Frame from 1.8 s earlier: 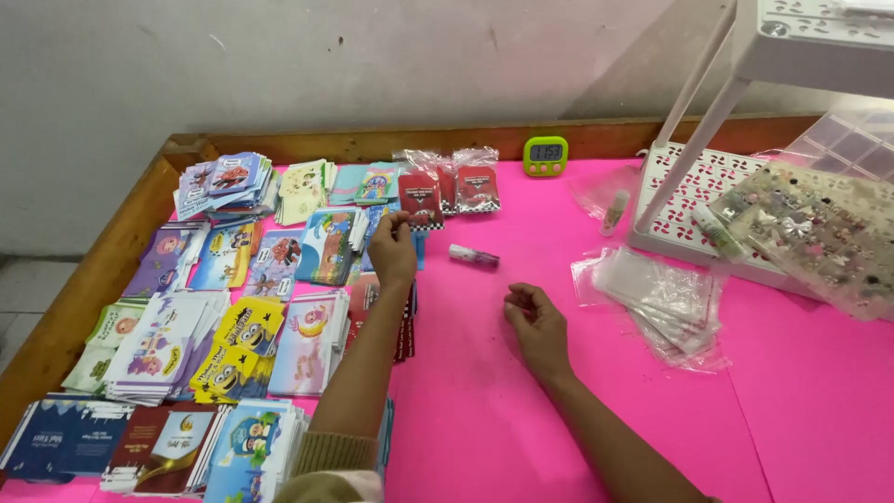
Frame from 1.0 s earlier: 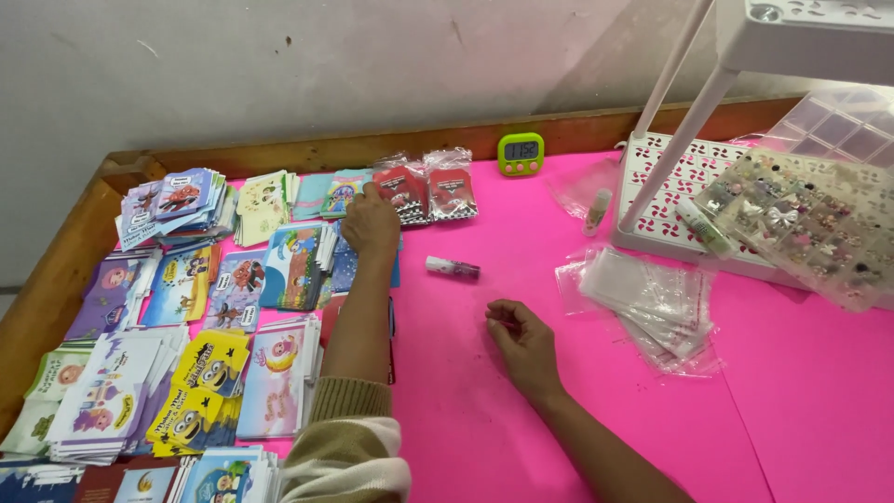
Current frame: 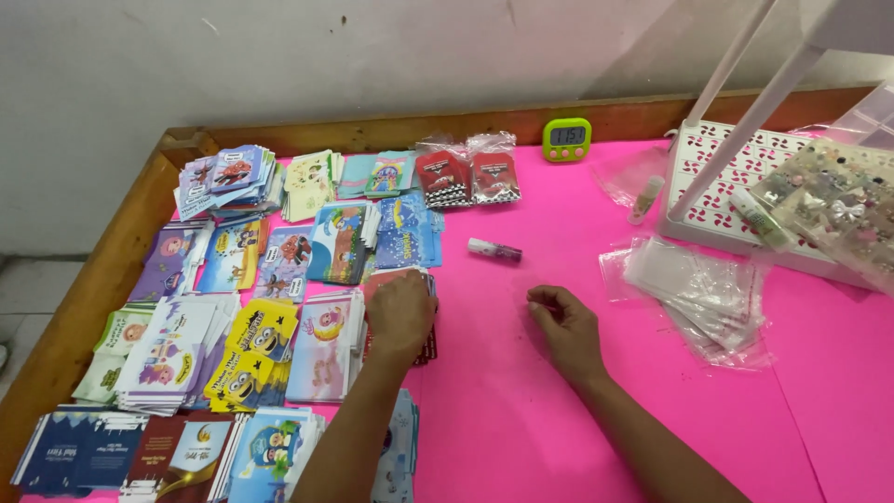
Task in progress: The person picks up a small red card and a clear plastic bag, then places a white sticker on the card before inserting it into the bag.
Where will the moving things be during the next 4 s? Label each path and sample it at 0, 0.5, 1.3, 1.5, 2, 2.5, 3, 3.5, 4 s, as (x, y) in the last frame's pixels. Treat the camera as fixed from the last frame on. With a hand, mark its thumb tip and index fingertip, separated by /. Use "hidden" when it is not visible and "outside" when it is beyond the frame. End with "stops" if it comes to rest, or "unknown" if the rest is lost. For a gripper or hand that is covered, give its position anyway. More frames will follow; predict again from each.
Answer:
red card with white back: (380, 296) (390, 312) (502, 316) (499, 315) (495, 320) (489, 327) (487, 328) (498, 320) (491, 333)
purple and white glue stick: (494, 250) (494, 250) (494, 250) (494, 250) (494, 250) (466, 245) (455, 248) (450, 257) (468, 262)
left hand: (430, 301)/(414, 292) (422, 288)/(428, 290) (476, 290)/(473, 260) (473, 292)/(474, 258) (489, 266)/(488, 241) (469, 253)/(466, 244) (457, 258)/(450, 244) (449, 248)/(451, 236) (470, 261)/(469, 240)
right hand: (534, 305)/(531, 295) (533, 303)/(529, 293) (537, 301)/(546, 272) (528, 304)/(534, 273) (501, 329)/(502, 313) (496, 342)/(496, 323) (492, 348)/(489, 336) (485, 353)/(489, 339) (478, 371)/(484, 356)

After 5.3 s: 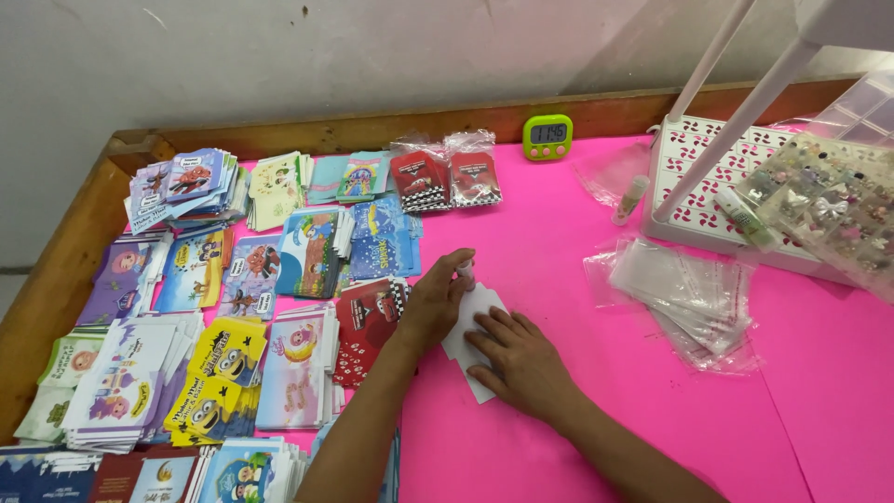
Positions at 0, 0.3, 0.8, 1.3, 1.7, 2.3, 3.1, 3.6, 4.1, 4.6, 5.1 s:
red card with white back: (479, 340) (479, 340) (478, 341) (477, 338) (477, 339) (495, 329) (515, 320) (513, 320) (513, 320) (510, 318) (516, 315)
purple and white glue stick: (464, 275) (472, 277) (473, 276) (465, 277) (459, 279) (455, 281) (473, 295) (482, 314) (470, 302) (466, 289) (462, 275)
left hand: (464, 281)/(470, 254) (471, 286)/(480, 259) (472, 281)/(482, 251) (464, 283)/(477, 254) (460, 284)/(472, 257) (458, 279)/(471, 257) (483, 303)/(489, 276) (488, 318)/(499, 298) (482, 291)/(488, 274) (473, 275)/(475, 252) (469, 272)/(451, 279)
right hand: (472, 369)/(468, 335) (473, 369)/(467, 337) (474, 367)/(467, 337) (473, 365)/(468, 337) (475, 363)/(469, 338) (487, 341)/(489, 319) (501, 327)/(509, 308) (503, 328)/(510, 308) (500, 328)/(509, 307) (504, 327)/(511, 310) (485, 340)/(511, 304)

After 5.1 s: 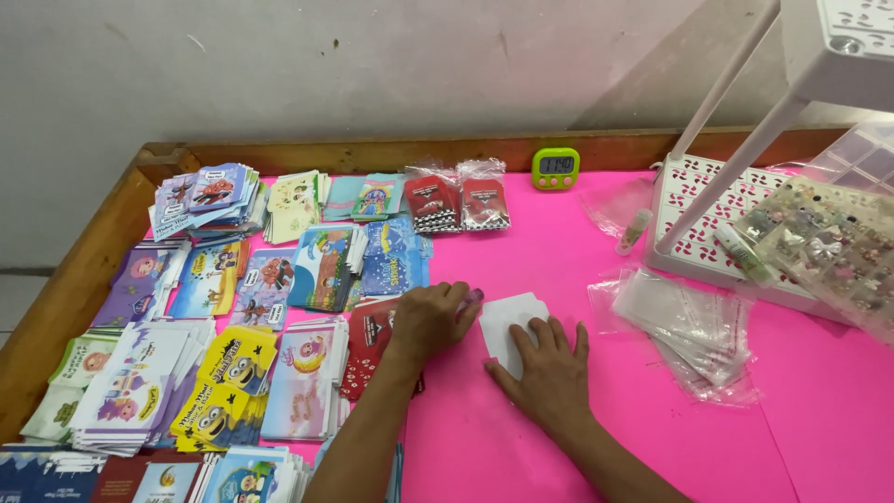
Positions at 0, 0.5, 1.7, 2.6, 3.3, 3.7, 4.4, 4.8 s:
red card with white back: (521, 340) (523, 337) (527, 332) (542, 330) stops
purple and white glue stick: (471, 298) (436, 267) (458, 275) stops
left hand: (477, 295)/(459, 301) (450, 277)/(434, 251) (463, 291)/(456, 258) (498, 345)/(493, 344) (504, 339)/(492, 339) (506, 339)/(492, 339) (505, 339)/(493, 334) (502, 339)/(496, 329)
right hand: (489, 363)/(516, 329) (485, 369)/(500, 347) (496, 355)/(498, 354) (508, 346)/(510, 347) (533, 349)/(523, 342) (538, 354)/(527, 348) (557, 369)/(524, 366) (569, 370)/(538, 366)

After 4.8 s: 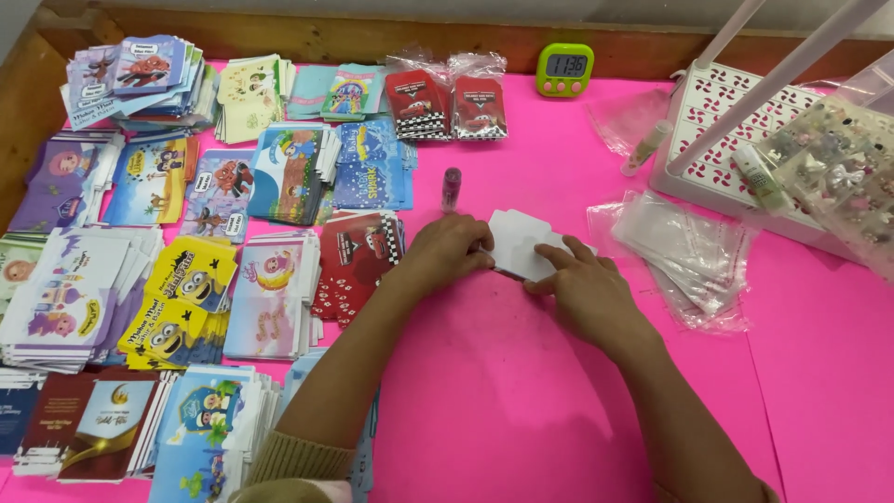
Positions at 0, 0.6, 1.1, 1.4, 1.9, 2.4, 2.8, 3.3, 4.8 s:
red card with white back: (536, 253) (521, 284) stops
left hand: (491, 263)/(485, 252) (498, 248)/(489, 220) (494, 250)/(498, 230) (494, 252)/(499, 220) stops
right hand: (561, 297)/(527, 292) (527, 287)/(518, 273) (540, 261)/(537, 234) (540, 262)/(539, 242) (543, 255)/(549, 231) (546, 264)/(559, 241) (555, 263)/(564, 249) (554, 263)/(555, 254) (536, 260)/(545, 233)

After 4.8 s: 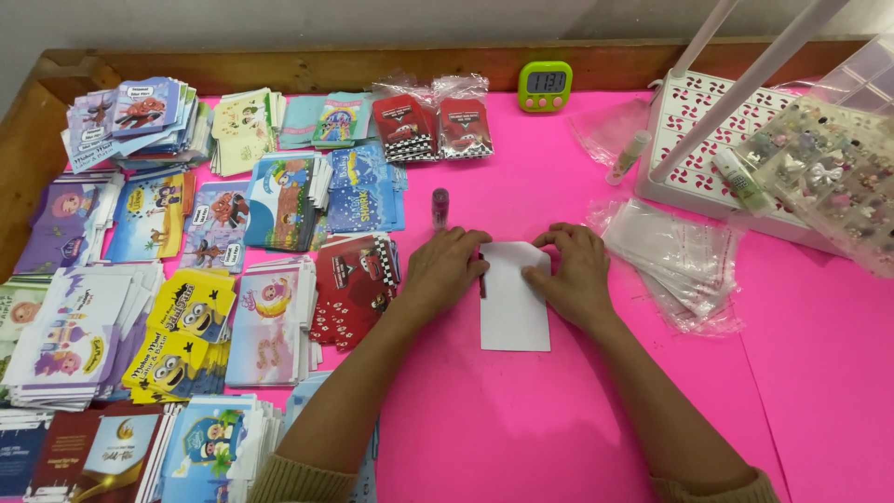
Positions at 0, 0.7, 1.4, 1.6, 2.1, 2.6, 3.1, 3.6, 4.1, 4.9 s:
left hand: (483, 265)/(487, 240) (485, 255)/(484, 258) (479, 256)/(478, 267) (477, 257)/(476, 269) (476, 253)/(474, 270) (488, 267)/(485, 278) (474, 267)/(481, 272) (480, 265)/(488, 270) (476, 261)/(478, 266) (483, 257)/(493, 262)
right hand: (528, 274)/(535, 247) (536, 257)/(530, 255) (535, 263)/(531, 263) (537, 263)/(525, 257) (522, 270)/(509, 261) (520, 272)/(508, 263) (526, 275)/(500, 259) stops

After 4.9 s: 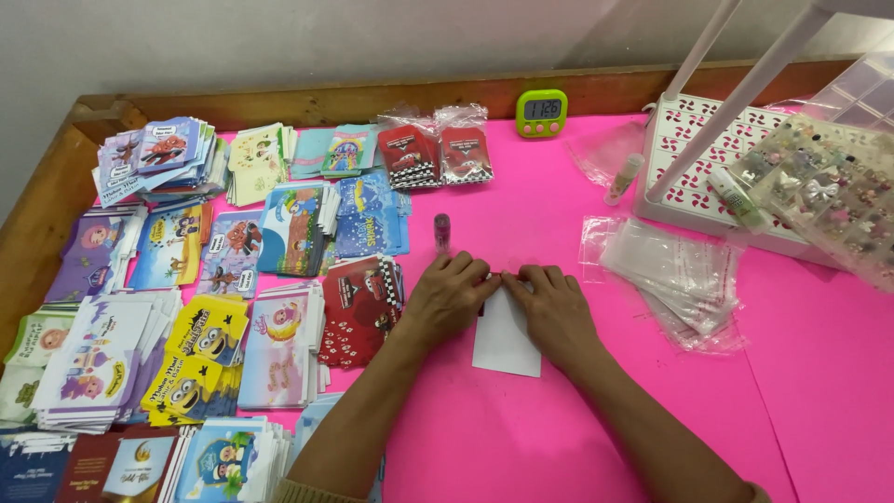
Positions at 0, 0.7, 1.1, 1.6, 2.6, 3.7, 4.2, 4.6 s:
red card with white back: (507, 327) (507, 325) (506, 324) (506, 323) (510, 323) (510, 312) (514, 314) (516, 299)
left hand: (484, 276)/(494, 280) (485, 278)/(489, 280) (482, 276)/(487, 279) (474, 280)/(478, 283) (483, 308)/(488, 277) (487, 310)/(490, 275) (480, 329)/(485, 315) (486, 313)/(479, 313)
right hand: (529, 292)/(506, 276) (530, 290)/(512, 277) (537, 291)/(523, 278) (544, 294)/(532, 283) (503, 324)/(530, 282) (489, 355)/(492, 330) (491, 340)/(495, 326) (541, 281)/(530, 257)

